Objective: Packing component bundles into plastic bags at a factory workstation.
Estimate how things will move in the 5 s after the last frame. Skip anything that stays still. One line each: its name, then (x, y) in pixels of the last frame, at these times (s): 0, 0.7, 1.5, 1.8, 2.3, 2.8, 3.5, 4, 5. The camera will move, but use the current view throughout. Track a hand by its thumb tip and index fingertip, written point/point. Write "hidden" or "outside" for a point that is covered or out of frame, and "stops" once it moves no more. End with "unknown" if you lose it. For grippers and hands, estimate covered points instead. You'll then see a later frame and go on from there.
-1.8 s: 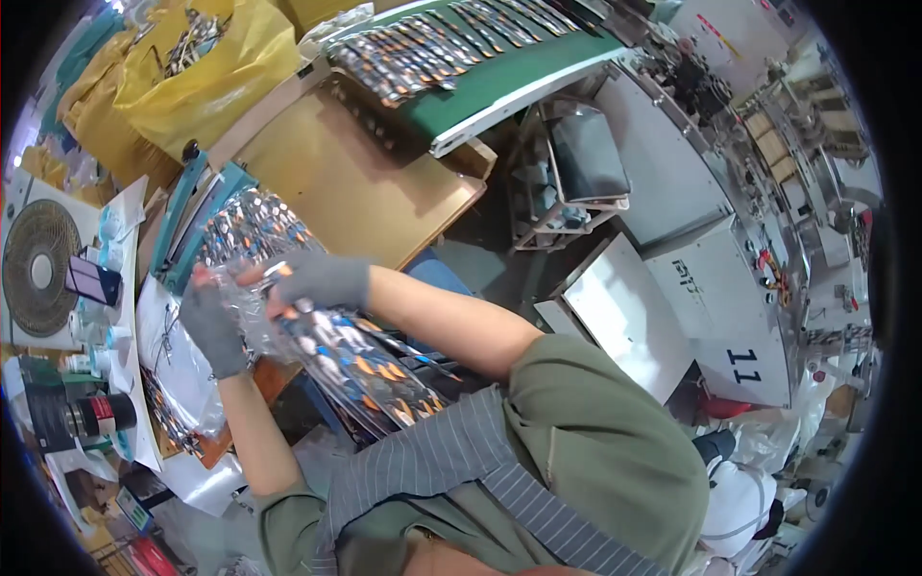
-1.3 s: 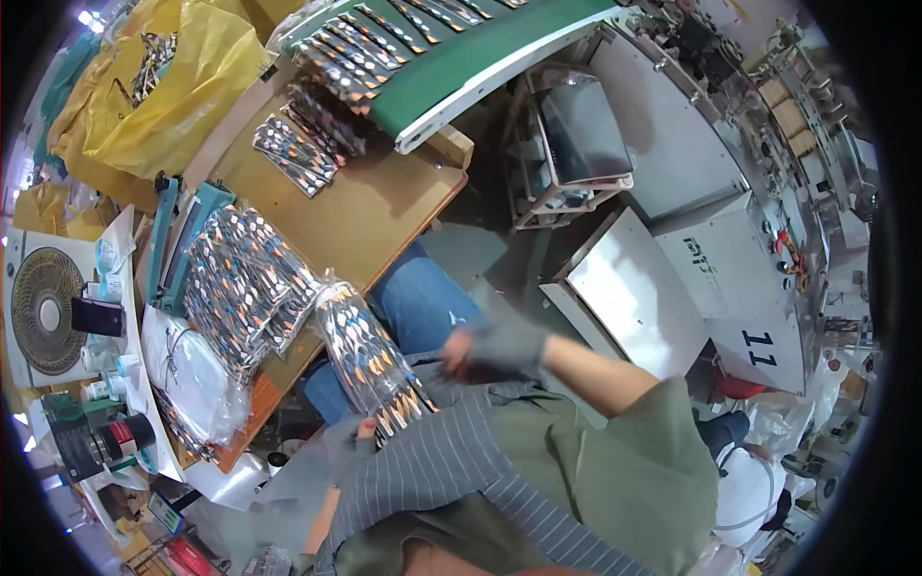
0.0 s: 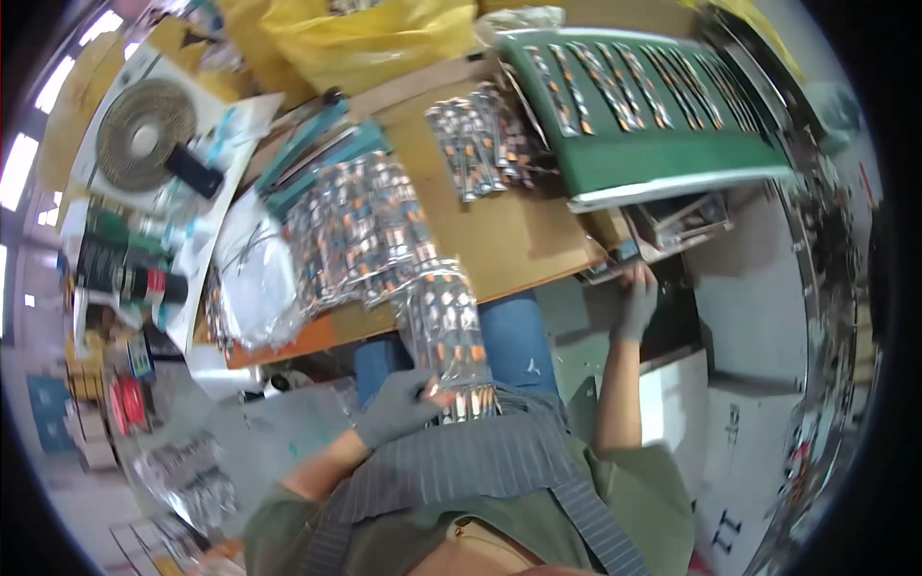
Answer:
bundle of patterned chopstick packets: (448, 346) (489, 210) (516, 223) (470, 230) (391, 249) (373, 218) (339, 250) (362, 357) (310, 416)
small clear plastic bag: (444, 328) (493, 203) (517, 213) (474, 224) (385, 232) (370, 213) (336, 246) (357, 354) (310, 416)
left hand: (459, 396)/(443, 397) (448, 192)/(450, 205) (454, 164)/(460, 155) (424, 168)/(446, 159) (370, 213)/(371, 200) (345, 182)/(347, 199) (317, 227)/(313, 222) (299, 378)/(306, 362) (296, 480)/(314, 486)
right hand: (646, 281)/(641, 272) (581, 166)/(584, 168) (602, 159)/(605, 166) (499, 199)/(526, 84) (374, 104)/(390, 94) (373, 106)/(384, 102) (394, 200)/(424, 149) (371, 351)/(365, 354) (304, 375)/(293, 371)

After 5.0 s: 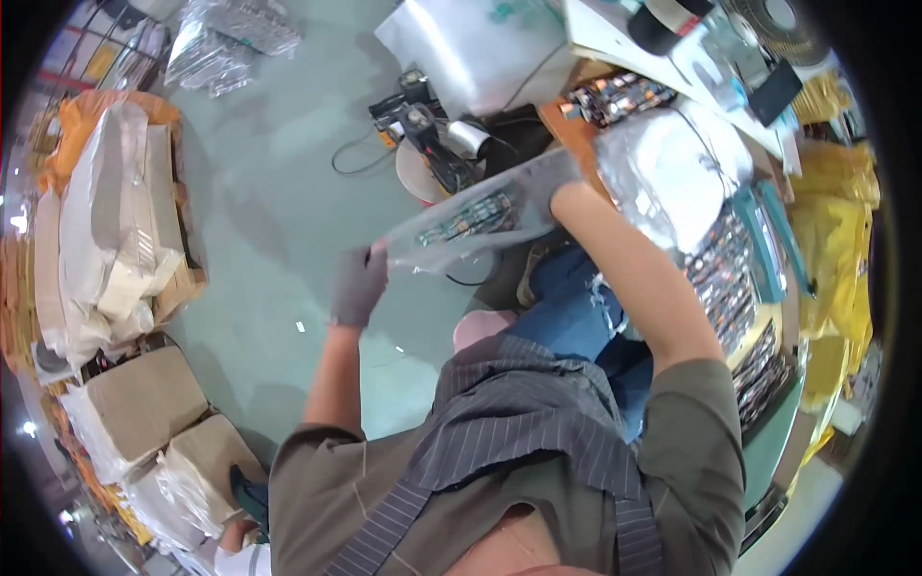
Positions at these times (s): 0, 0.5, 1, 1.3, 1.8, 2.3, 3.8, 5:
bundle of patterned chopstick packets: (759, 372) (759, 372) (742, 361) (736, 366) (768, 410) (683, 425) (669, 410) (790, 395)
small clear plastic bag: hidden hidden hidden hidden hidden hidden (686, 395) (790, 388)
large translucent plastic bag: (464, 219) (526, 240) stops
left hand: (380, 245)/(380, 269) (486, 191)/(480, 175) (767, 344)/(749, 327) (763, 359)/(740, 348) (748, 425)/(779, 383) (712, 399)/(713, 389) (656, 417)/(648, 402) (831, 375)/(841, 356)
right hand: (538, 208)/(527, 180) (764, 305)/(785, 304) (757, 368)/(752, 388) (757, 363)/(742, 353) (758, 426)/(790, 411) (737, 386)/(729, 369) (669, 422)/(652, 413) (809, 395)/(809, 384)

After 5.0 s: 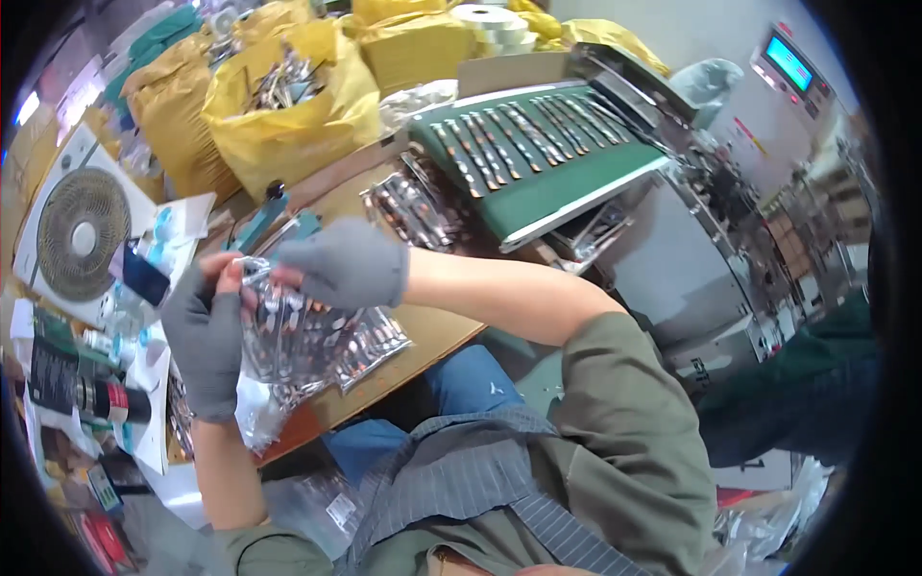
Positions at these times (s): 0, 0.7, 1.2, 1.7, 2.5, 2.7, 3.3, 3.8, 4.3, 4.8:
bundle of patterned chopstick packets: (292, 334) (299, 305) (306, 312) (358, 322) (231, 474) (231, 490) outside (294, 530) hidden hidden
small clear plastic bag: (291, 328) (296, 300) (304, 309) (358, 322) (231, 474) (231, 490) outside (294, 530) hidden hidden
teal heat sealer: (271, 228) (234, 251) (255, 257) stops
large translucent plastic bag: (314, 511) (314, 511) (314, 511) (314, 511) (301, 534) (308, 518) (314, 532) (299, 536) stops
sealed pack of patterned packets: (367, 343) (367, 343) (367, 343) (365, 330) (235, 489) (234, 505) outside (296, 531) hidden hidden
patterned chopstick wrappers: hidden hidden hidden hidden hidden hidden hidden hidden (450, 187) (402, 322)
left hand: (243, 270)/(230, 244) (275, 278)/(275, 283) (279, 287)/(276, 290) (347, 312)/(333, 323) (258, 517)/(262, 514) (291, 514)/(284, 513) (317, 575)/outside (305, 575)/(326, 572) outside (405, 350)/(430, 343)
right hand: (289, 281)/(295, 264) (248, 190)/(258, 178) (291, 206)/(296, 202) (367, 319)/(383, 298) (211, 455)/(217, 462) (208, 475)/(218, 481) (295, 556)/(264, 553) (294, 507)/(268, 503) (459, 229)/(462, 194) (443, 380)/(430, 375)

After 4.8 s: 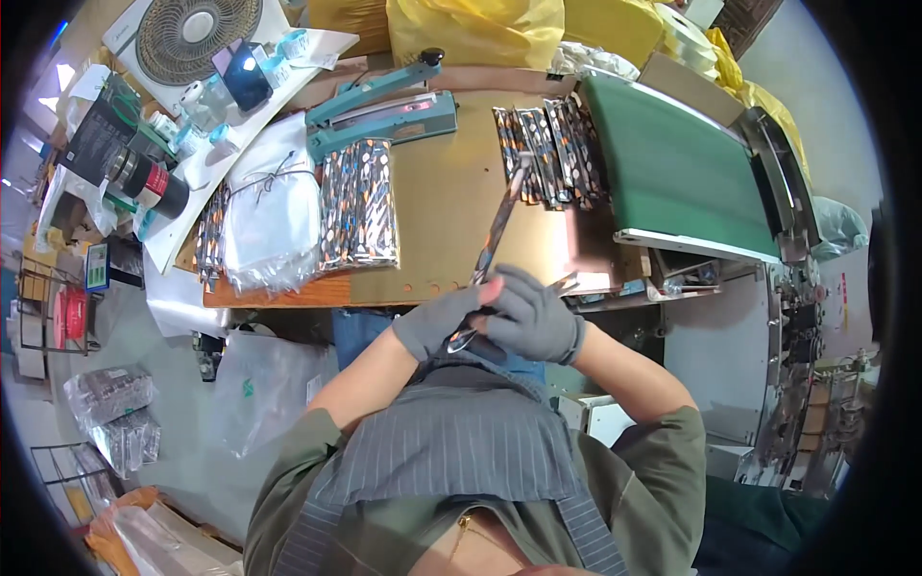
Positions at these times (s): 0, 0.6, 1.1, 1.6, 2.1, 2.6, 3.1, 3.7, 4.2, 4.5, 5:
bundle of patterned chopstick packets: (547, 153) (547, 153) (547, 153) (547, 153) (547, 153) (547, 153) (547, 153) (547, 153) (537, 168) (482, 191) (461, 185)
patterned chopstick wrappers: (494, 245) (429, 251) (343, 254) (430, 216) (493, 253) (545, 254) (426, 215) outside hidden hidden hidden
bare wooden chopsticks: hidden hidden (489, 112) (474, 168) (460, 240) (656, 179) hidden hidden hidden hidden hidden
left hand: (483, 272)/(503, 280) (422, 296)/(447, 332) (363, 282)/(390, 307) (437, 284)/(446, 315) (450, 278)/(463, 323) (512, 262)/(515, 292) (425, 241)/(423, 240) outside (458, 150)/(456, 163) (484, 151)/(480, 169) (466, 228)/(454, 173)
right hand: (499, 322)/(493, 309) (458, 231)/(451, 253) (564, 121)/(548, 121) (474, 164)/(452, 176) (504, 195)/(470, 190) (704, 169)/(693, 162) (781, 358)/(783, 359) (705, 275)/(730, 255) (548, 121)/(574, 146) (487, 154)/(480, 166) (425, 197)/(446, 141)

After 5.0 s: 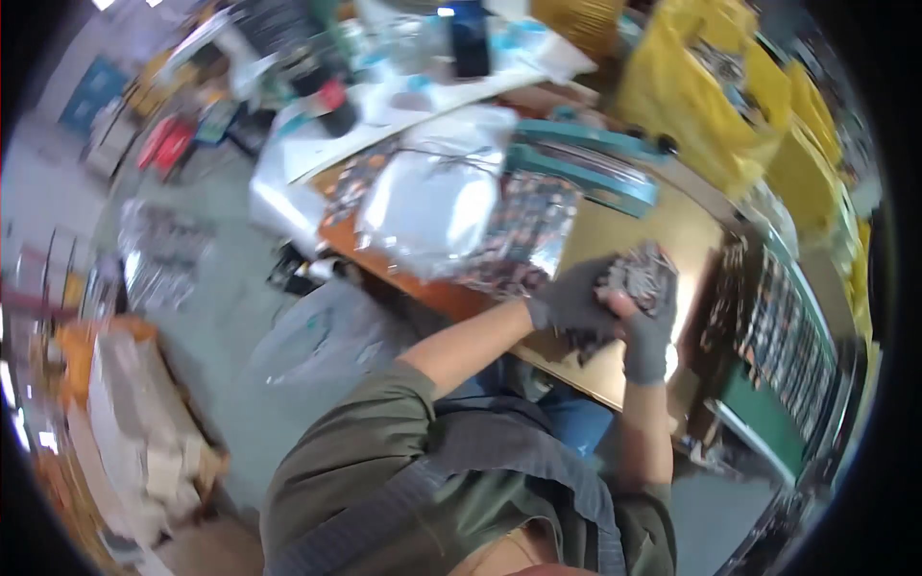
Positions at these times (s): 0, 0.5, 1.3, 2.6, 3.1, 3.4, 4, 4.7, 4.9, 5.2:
bundle of patterned chopstick packets: (631, 288) (519, 384) (511, 380) (523, 385) (564, 341) (640, 293) (650, 319) (565, 230) (557, 238) (538, 242)
small clear plastic bag: hidden hidden hidden (562, 285) (571, 334) (646, 290) (655, 317) (567, 226) (559, 235) (539, 240)
teal heat sealer: (583, 158) (583, 158) (583, 158) (583, 158) (583, 158) (583, 158) (583, 158) (575, 146) (570, 159) (554, 158)
left hand: (615, 331)/(631, 272) (374, 171)/(367, 166) (460, 353)/(453, 382) (573, 323)/(579, 352) (587, 298)/(575, 287) (620, 236)/(608, 233) (684, 275)/(680, 270) (565, 192)/(554, 187) (560, 202)/(548, 192) (543, 197)/(529, 181)
right hand: (611, 298)/(646, 245) (561, 300)/(555, 307) (525, 295)/(503, 286) (583, 289)/(569, 277) (622, 351)/(644, 346) (709, 314)/(720, 308) (694, 295)/(714, 284) (636, 127)/(645, 129) (640, 153)/(645, 161) (632, 148)/(638, 151)

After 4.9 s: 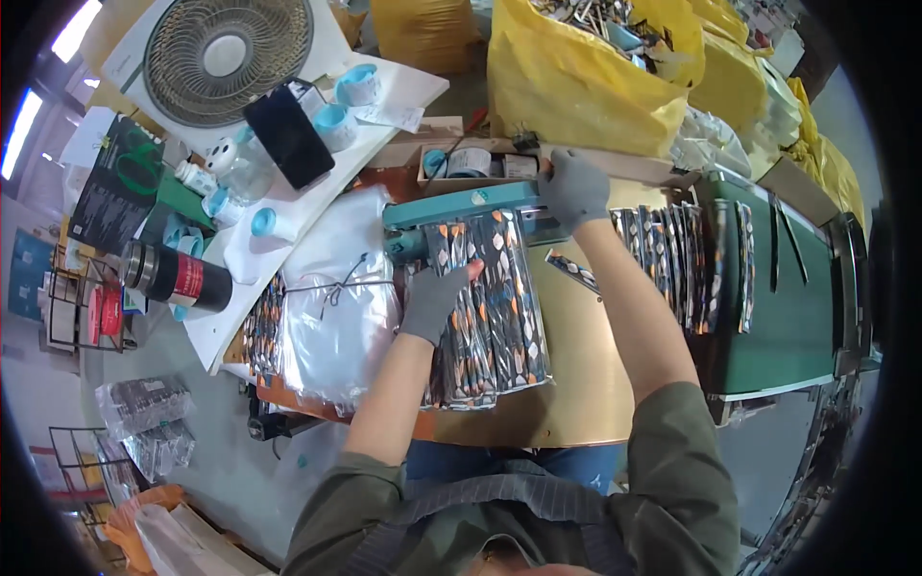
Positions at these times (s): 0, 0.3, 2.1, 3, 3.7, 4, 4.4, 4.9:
bundle of patterned chopstick packets: (487, 305) (478, 310) (448, 333) stops
bundle of patterned chopstick packets: (663, 262) (663, 262) (517, 537) (568, 529) (613, 519) (643, 437) (690, 481) (579, 390)
small clear plastic bag: (487, 302) (479, 307) (448, 333) stops
small clear plastic bag: hidden hidden (342, 341) (515, 448) (604, 444) (637, 365) (671, 399) (559, 357)
teal heat sealer: (467, 207) (456, 216) (487, 218) stops
left hand: (473, 270)/(458, 257) (454, 266)/(435, 250) (401, 371)/(387, 352) (604, 445)/(580, 436) (593, 381)/(579, 368) (610, 332)/(599, 306) (666, 357)/(660, 332) (563, 323)/(555, 283)
right hand: (542, 169)/(551, 173) (531, 170)/(539, 168) (533, 436)/(515, 422) (578, 418)/(558, 369) (665, 429)/(675, 428) (719, 321)/(719, 315) (745, 360)/(773, 315) (572, 264)/(585, 245)

